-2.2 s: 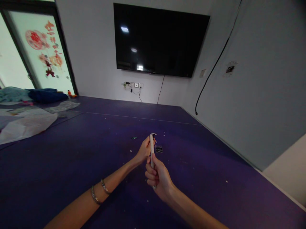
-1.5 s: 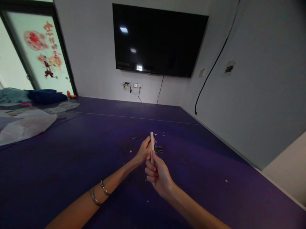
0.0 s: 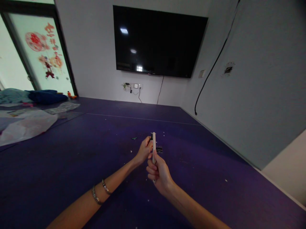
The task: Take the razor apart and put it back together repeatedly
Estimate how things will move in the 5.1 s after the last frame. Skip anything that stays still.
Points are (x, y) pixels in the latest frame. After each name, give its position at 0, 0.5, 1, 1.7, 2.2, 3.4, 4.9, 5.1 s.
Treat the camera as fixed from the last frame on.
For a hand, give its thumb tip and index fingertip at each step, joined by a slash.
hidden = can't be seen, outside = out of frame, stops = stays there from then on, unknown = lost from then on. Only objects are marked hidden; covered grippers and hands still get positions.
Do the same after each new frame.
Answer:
white toothbrush: (154, 153) (154, 153) (159, 146) (164, 142) (165, 143) (164, 135) (161, 137) (160, 138)
black and grey razor handle: (151, 139) (150, 139) (150, 139) (148, 140) (148, 140) (146, 144) (150, 150) (150, 150)
right hand: (156, 149)/(152, 157) (155, 149)/(152, 157) (159, 146)/(154, 152) (170, 144)/(163, 139) (171, 144)/(164, 139) (167, 139)/(164, 136) (163, 139)/(160, 136) (163, 139)/(159, 137)

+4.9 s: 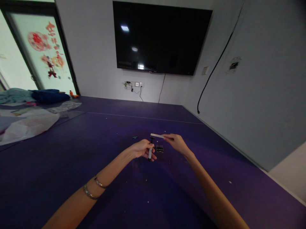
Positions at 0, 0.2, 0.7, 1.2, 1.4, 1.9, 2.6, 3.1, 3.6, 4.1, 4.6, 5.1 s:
white toothbrush: (162, 137) (161, 137) (163, 137) (165, 137) (165, 138) (168, 135) (170, 138) (155, 159) (153, 161) stops
black and grey razor handle: (151, 149) (150, 150) (151, 149) (151, 149) (152, 149) (152, 149) (148, 138) (149, 140) (149, 141) stops
left hand: (156, 146)/(154, 147) (156, 146)/(154, 147) (156, 146)/(154, 146) (157, 146)/(154, 146) (157, 146)/(154, 145) (157, 146)/(155, 146) (153, 136)/(152, 136) (154, 138)/(154, 137) (153, 139)/(153, 138) (154, 141)/(154, 140) stops
right hand: (164, 138)/(161, 136) (164, 139)/(160, 136) (166, 138)/(162, 136) (167, 139)/(164, 136) (167, 140)/(164, 137) (170, 136)/(167, 134) (167, 134)/(166, 139) (155, 155)/(156, 155) (153, 155)/(155, 156) (163, 146)/(161, 146) (161, 147)/(159, 148) (162, 145)/(160, 146)

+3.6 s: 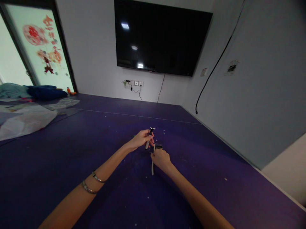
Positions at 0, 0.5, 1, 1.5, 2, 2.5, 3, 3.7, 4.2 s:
black and grey razor handle: (149, 139) (150, 140) (150, 142) (150, 142) (150, 141) (153, 144) stops
dark razor blade cartridge: hidden (159, 146) (158, 146) (158, 145) (160, 138) (158, 134) (156, 134) stops
left hand: (154, 137)/(154, 137) (154, 139)/(154, 139) (155, 140)/(155, 140) (153, 140)/(154, 140) (154, 140)/(153, 140) (158, 147)/(153, 144) stops
right hand: (152, 153)/(154, 154) (162, 145)/(160, 144) (161, 146)/(158, 146) (161, 144)/(159, 145) (164, 138)/(160, 138) (162, 137)/(160, 133) (160, 136)/(157, 134) stops

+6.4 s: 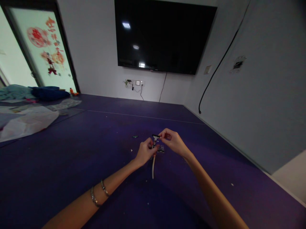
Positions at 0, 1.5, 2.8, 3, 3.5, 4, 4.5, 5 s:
black and grey razor handle: (154, 147) (152, 144) (149, 157) stops
dark razor blade cartridge: (135, 137) (135, 137) (135, 137) (135, 137) (135, 137) (135, 136) (149, 134) (156, 136)
dark razor blade cartridge: (156, 135) (151, 133) (149, 146) stops
left hand: (159, 146)/(153, 147) (150, 133)/(150, 142) (131, 136)/(132, 136) (133, 138)/(134, 139) (134, 137)/(134, 139) (134, 136)/(135, 138) (146, 135)/(147, 137) (153, 138)/(155, 141)
right hand: (161, 138)/(163, 139) (152, 150)/(156, 156) (170, 140)/(171, 147) (175, 141)/(174, 147) (174, 142)/(174, 147) (174, 142)/(173, 148) (173, 141)/(172, 146) (159, 139)/(158, 139)

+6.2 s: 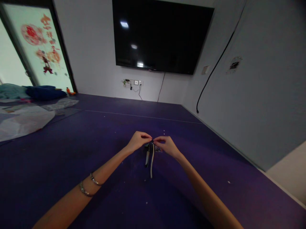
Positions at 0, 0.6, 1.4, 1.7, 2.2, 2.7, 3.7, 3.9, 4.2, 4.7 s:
dark razor blade cartridge: (153, 141) (154, 141) (159, 145) (159, 146) (159, 146) (159, 146) hidden hidden hidden hidden
left hand: (152, 140)/(153, 139) (151, 141)/(152, 140) (157, 151)/(158, 145) (158, 151)/(157, 148) (158, 151)/(158, 149) (158, 152)/(158, 149) (149, 158)/(144, 159) (151, 159)/(144, 161) stops
right hand: (155, 142)/(153, 142) (157, 141)/(156, 141) (163, 145)/(161, 145) (162, 146)/(161, 146) (162, 147)/(159, 147) (162, 146)/(159, 146) (165, 146)/(162, 145) (164, 146)/(161, 145) (160, 151)/(158, 147) (160, 152)/(158, 146)

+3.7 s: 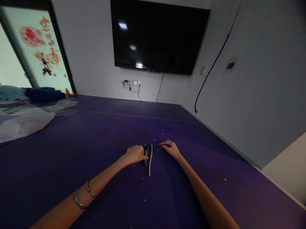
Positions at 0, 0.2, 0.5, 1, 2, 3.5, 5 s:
white toothbrush: (151, 160) (151, 160) (151, 160) (151, 160) (151, 160) (151, 153) (201, 158)
black and grey razor handle: (146, 155) (146, 155) (146, 154) (146, 154) (150, 143) (190, 154) (190, 153)
dark razor blade cartridge: (145, 146) (146, 145) (146, 145) (145, 145) (150, 133) (184, 147) (185, 145)
left hand: (147, 157)/(143, 158) (149, 158)/(143, 160) (150, 159)/(143, 160) (149, 159)/(143, 161) (151, 149)/(147, 152) (150, 154)/(147, 157) (155, 150)/(156, 142)
right hand: (163, 145)/(160, 144) (162, 145)/(159, 145) (159, 150)/(156, 146) (159, 151)/(157, 146) (148, 143)/(150, 142) (186, 151)/(185, 148) (198, 153)/(196, 154)

